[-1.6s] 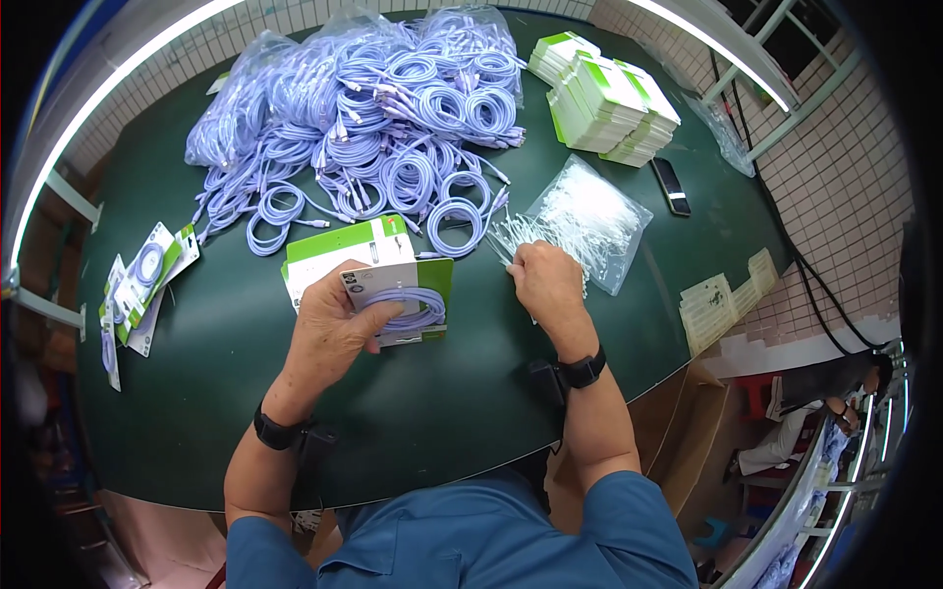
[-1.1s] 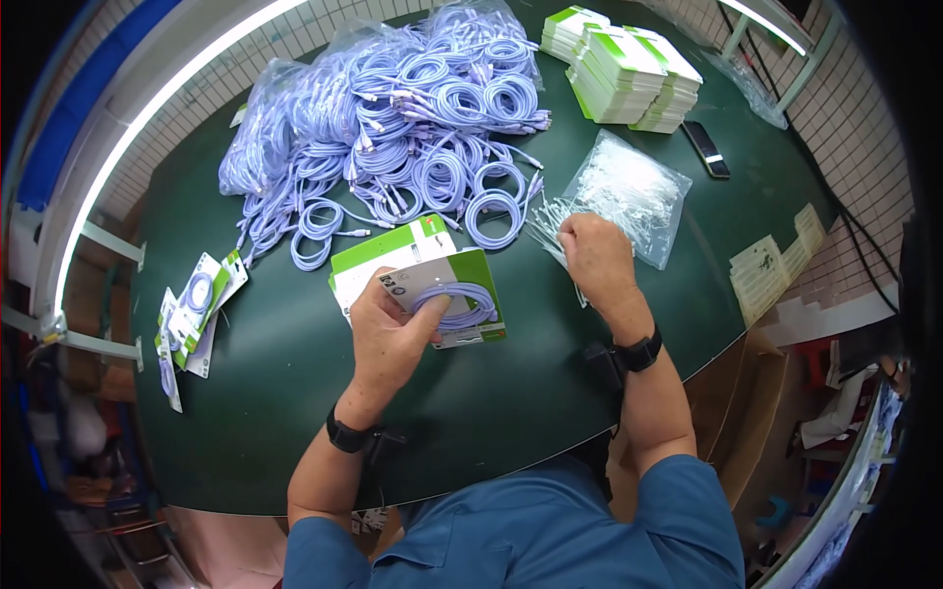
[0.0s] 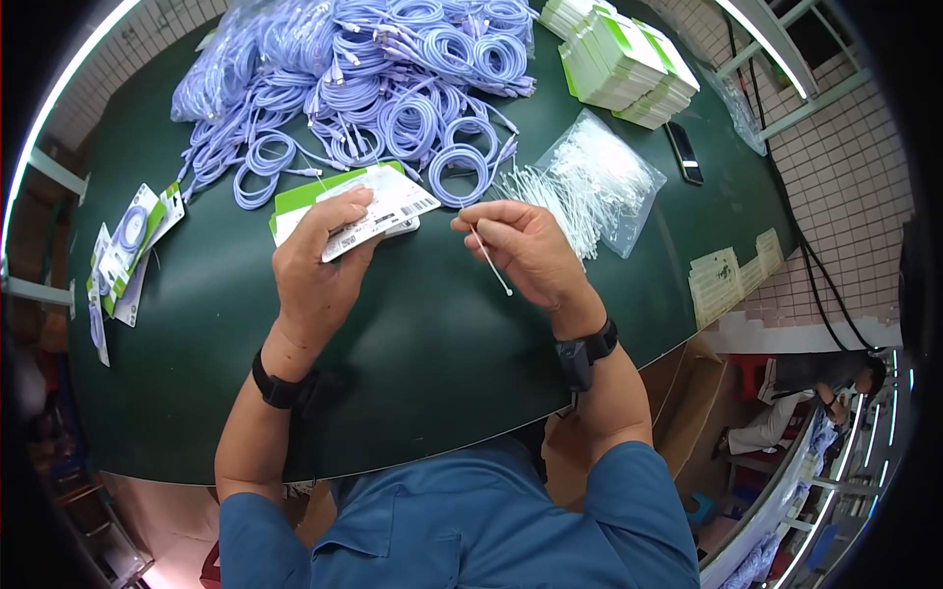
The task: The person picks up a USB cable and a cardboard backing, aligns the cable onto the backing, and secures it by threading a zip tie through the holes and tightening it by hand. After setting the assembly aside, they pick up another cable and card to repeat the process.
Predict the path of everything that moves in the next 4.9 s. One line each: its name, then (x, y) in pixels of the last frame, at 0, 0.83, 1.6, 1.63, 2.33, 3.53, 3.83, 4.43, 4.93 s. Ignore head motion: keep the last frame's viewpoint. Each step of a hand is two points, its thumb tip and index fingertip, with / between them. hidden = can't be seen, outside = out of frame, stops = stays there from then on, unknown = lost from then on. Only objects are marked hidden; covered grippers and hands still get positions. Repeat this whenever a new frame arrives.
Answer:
green and white card with coiled purple cable: (374, 209) (397, 228) (394, 237) (394, 237) (399, 238) (408, 251) (401, 251) (399, 251) (430, 312)
white zip tie: (491, 261) (499, 226) (491, 281) (491, 281) (491, 255) (507, 254) (513, 264) (489, 286) (499, 282)
left hand: (374, 232)/(359, 210) (407, 266)/(395, 247) (418, 283)/(397, 269) (418, 283)/(397, 269) (417, 284)/(401, 272) (426, 294)/(415, 282) (413, 293)/(410, 283) (426, 294)/(411, 284) (449, 335)/(450, 331)
right hand: (474, 226)/(460, 213) (483, 238)/(484, 226) (446, 277)/(453, 268) (446, 277)/(453, 267) (450, 269)/(451, 262) (458, 282)/(461, 272) (459, 287)/(470, 282) (452, 295)/(456, 288) (474, 334)/(477, 324)

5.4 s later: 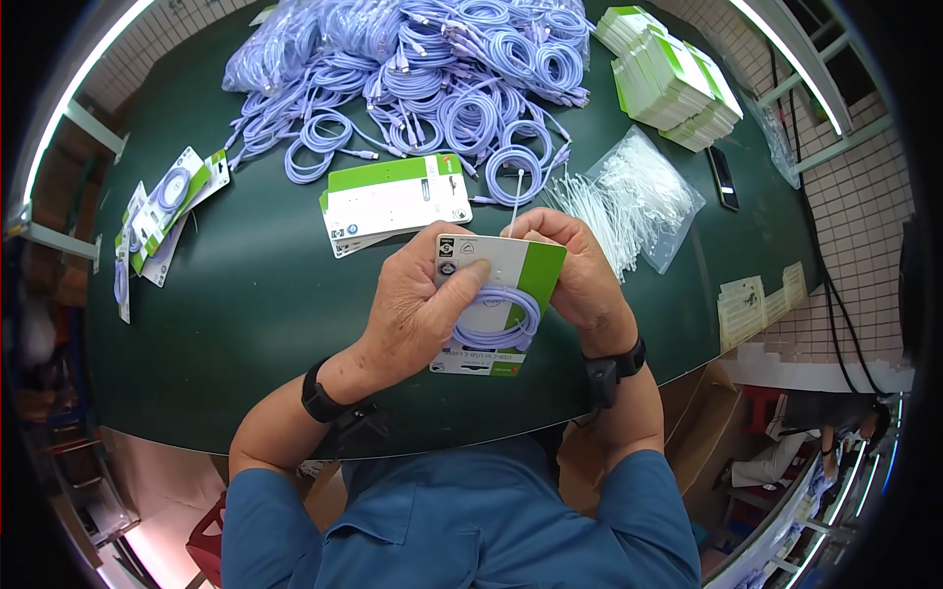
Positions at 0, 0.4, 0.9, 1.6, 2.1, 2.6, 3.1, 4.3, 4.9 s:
green and white card with coiled purple cable: (494, 306) (497, 313) (477, 289) (474, 279) (471, 259) (466, 256) (471, 263) (484, 279) (482, 278)
white zip tie: (516, 206) (534, 211) hidden hidden (479, 261) (478, 277) (483, 281) (492, 264) (491, 264)
left hand: (483, 270)/(481, 260) (489, 273)/(489, 266) (466, 243)/(470, 238) (466, 244)/(463, 232) (463, 241)/(463, 212) (453, 229)/(455, 201) (460, 238)/(459, 210) (479, 256)/(478, 231) (478, 257)/(478, 229)
right hand: (521, 239)/(509, 245) (513, 240)/(503, 249) (543, 222)/(543, 215) (486, 267)/(487, 260) (478, 277)/(493, 279) (471, 322)/(498, 316) (473, 293)/(485, 291) (503, 265)/(499, 259) (502, 269)/(502, 264)

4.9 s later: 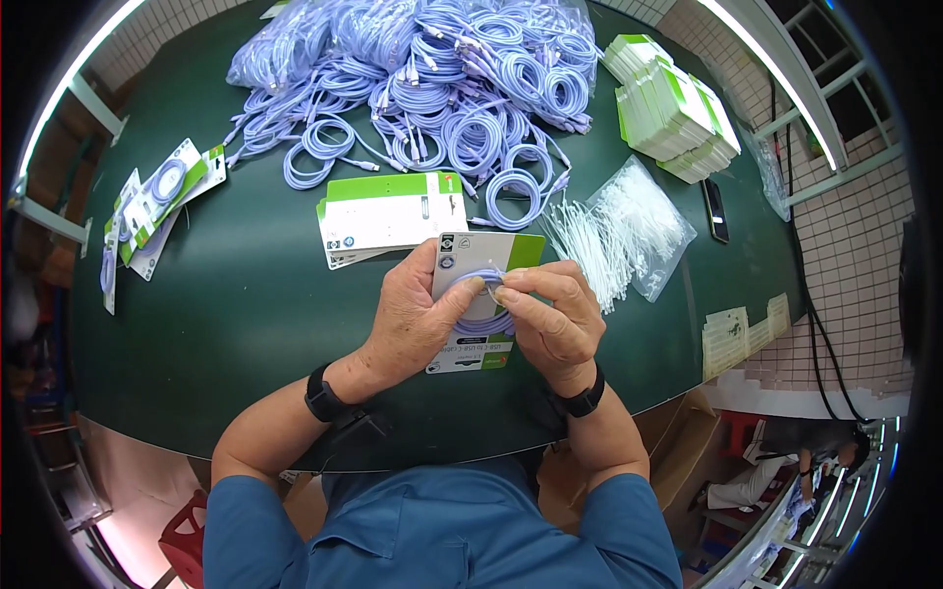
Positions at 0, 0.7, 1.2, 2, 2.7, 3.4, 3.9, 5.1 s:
green and white card with coiled purple cable: (479, 302) (482, 303) (479, 301) (477, 304) (488, 328) (476, 327) (453, 281) (478, 262)
white zip tie: (491, 290) (498, 285) (495, 289) (489, 291) (501, 317) (492, 266) hidden hidden
left hand: (477, 281)/(478, 253) (481, 283)/(478, 257) (478, 287)/(476, 259) (477, 290)/(477, 259) (485, 319)/(488, 280) (485, 314)/(476, 271) (458, 245)/(425, 186) (474, 290)/(478, 266)
right hand: (500, 295)/(503, 291) (500, 278)/(503, 271) (498, 282)/(499, 275) (530, 267)/(539, 246) (509, 288)/(505, 285) (504, 246)/(512, 253) (481, 271)/(462, 251) (504, 252)/(488, 237)

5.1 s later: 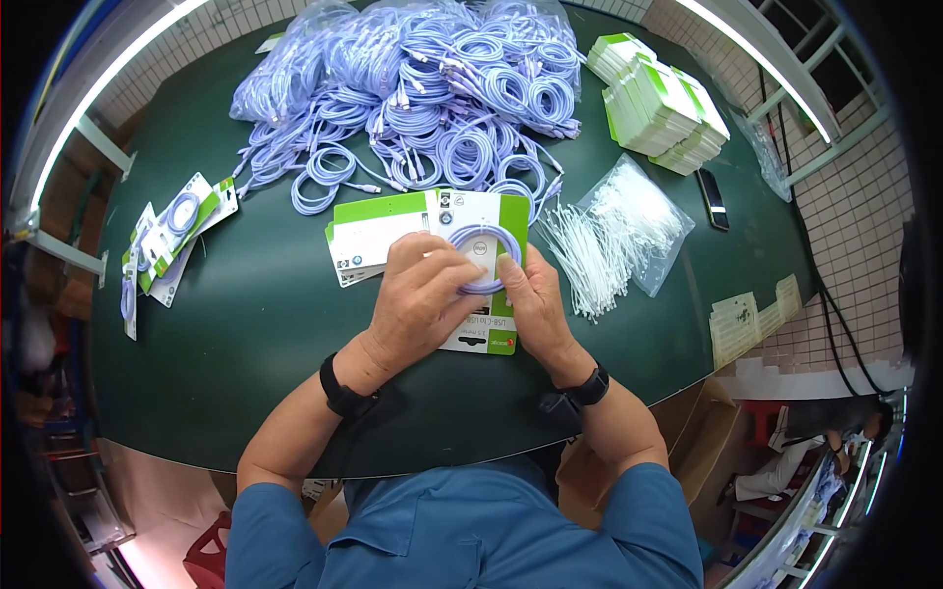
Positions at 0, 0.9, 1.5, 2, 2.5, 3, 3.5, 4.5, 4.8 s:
green and white card with coiled purple cable: (476, 269) (477, 275) (477, 276) (473, 278) (476, 276) (420, 256) (180, 187) (178, 172) (178, 172)
coiled purple USB cable: (511, 203) (511, 203) (511, 203) (511, 203) (511, 203) (511, 203) (511, 203) (515, 201) (522, 181)
left hand: (475, 296)/(476, 273) (457, 305)/(464, 286) (454, 266)/(458, 261) (452, 272)/(451, 269) (459, 275)/(455, 271) (389, 254)/(394, 256) (168, 223)/(179, 221) (518, 240)/(513, 222) (503, 190)/(500, 189)
right hand: (500, 258)/(485, 246) (504, 254)/(484, 253) (516, 250)/(483, 248) (498, 260)/(512, 243) (505, 259)/(511, 246) (497, 255)/(493, 239) (479, 277)/(475, 271) (560, 231)/(555, 224) (542, 244)/(537, 238)

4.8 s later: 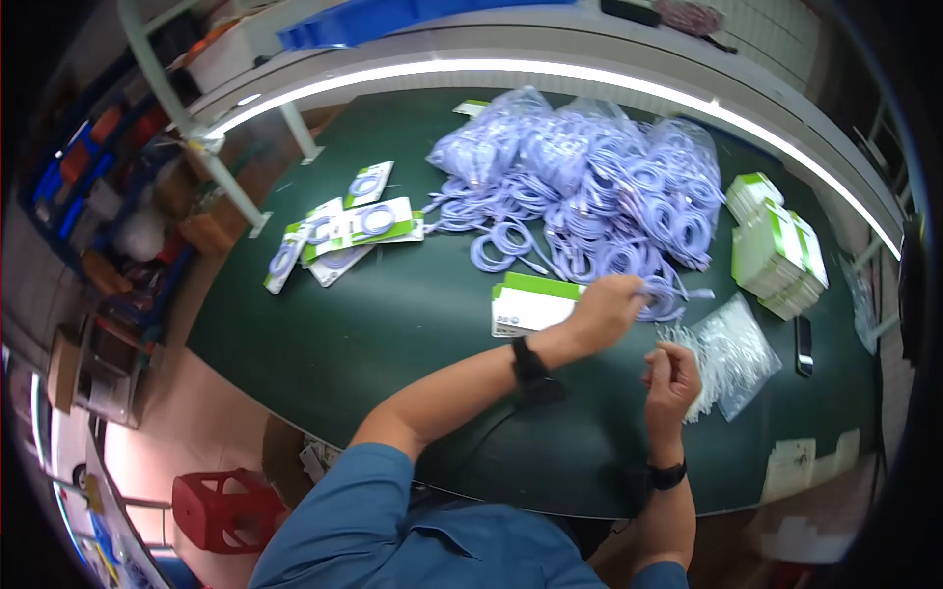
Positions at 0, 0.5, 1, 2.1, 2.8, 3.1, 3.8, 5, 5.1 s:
coiled purple USB cable: (654, 299) (607, 349) (607, 360) (612, 353) (600, 344) (598, 345) (590, 365) (550, 393) (549, 394)
left hand: (639, 302)/(636, 300) (591, 339)/(605, 342) (592, 360)/(604, 355) (588, 345)/(607, 339) (565, 324)/(590, 333) (569, 325)/(595, 328) (568, 318)/(598, 336) (541, 383)/(547, 365) (543, 375)/(546, 357)
right hand: (656, 351)/(653, 345) (626, 366)/(618, 375) (615, 375)/(616, 386) (633, 356)/(612, 350) (633, 354)/(607, 341) (636, 353)/(614, 336) (617, 359)/(594, 363) (560, 399)/(555, 410) (559, 401)/(555, 413)

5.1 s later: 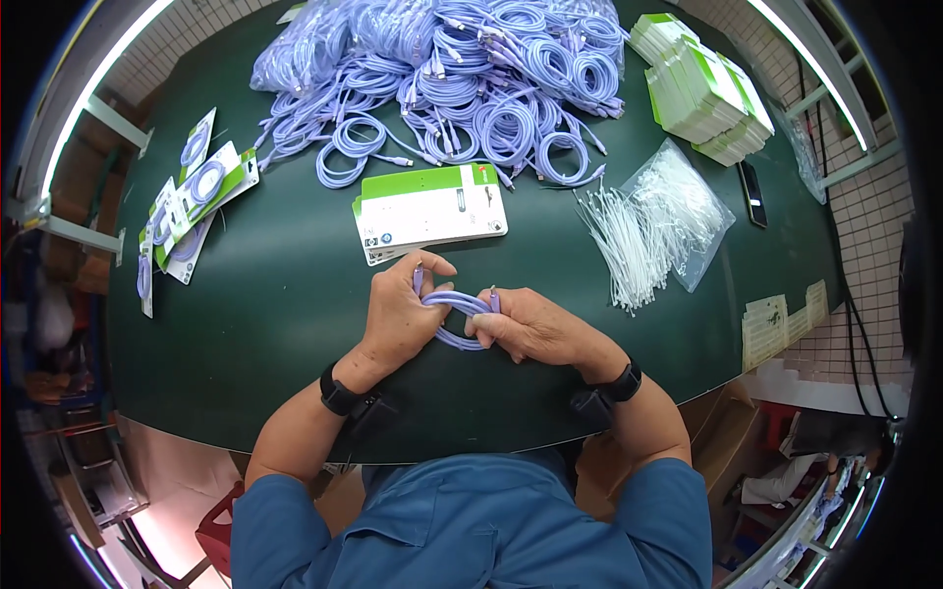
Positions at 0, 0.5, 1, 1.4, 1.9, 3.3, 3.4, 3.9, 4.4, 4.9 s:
coiled purple USB cable: (460, 318) (459, 301) (468, 319) (471, 309) (478, 305) (499, 248) (497, 255) (495, 260) (488, 271) (493, 294)
left hand: (447, 290)/(443, 267) (453, 290)/(456, 259) (457, 306)/(472, 287) (461, 300)/(484, 273) (469, 291)/(494, 267) (525, 311)/(542, 245) (513, 315)/(532, 260) (505, 306)/(510, 293) (496, 324)/(513, 317) (475, 340)/(507, 334)
right hand: (476, 322)/(476, 334) (486, 312)/(481, 333) (476, 330)/(490, 337) (483, 314)/(492, 321) (489, 294)/(492, 312) (524, 245)/(519, 239) (523, 250)/(524, 230) (518, 282)/(510, 239) (509, 318)/(504, 290) (516, 348)/(516, 323)

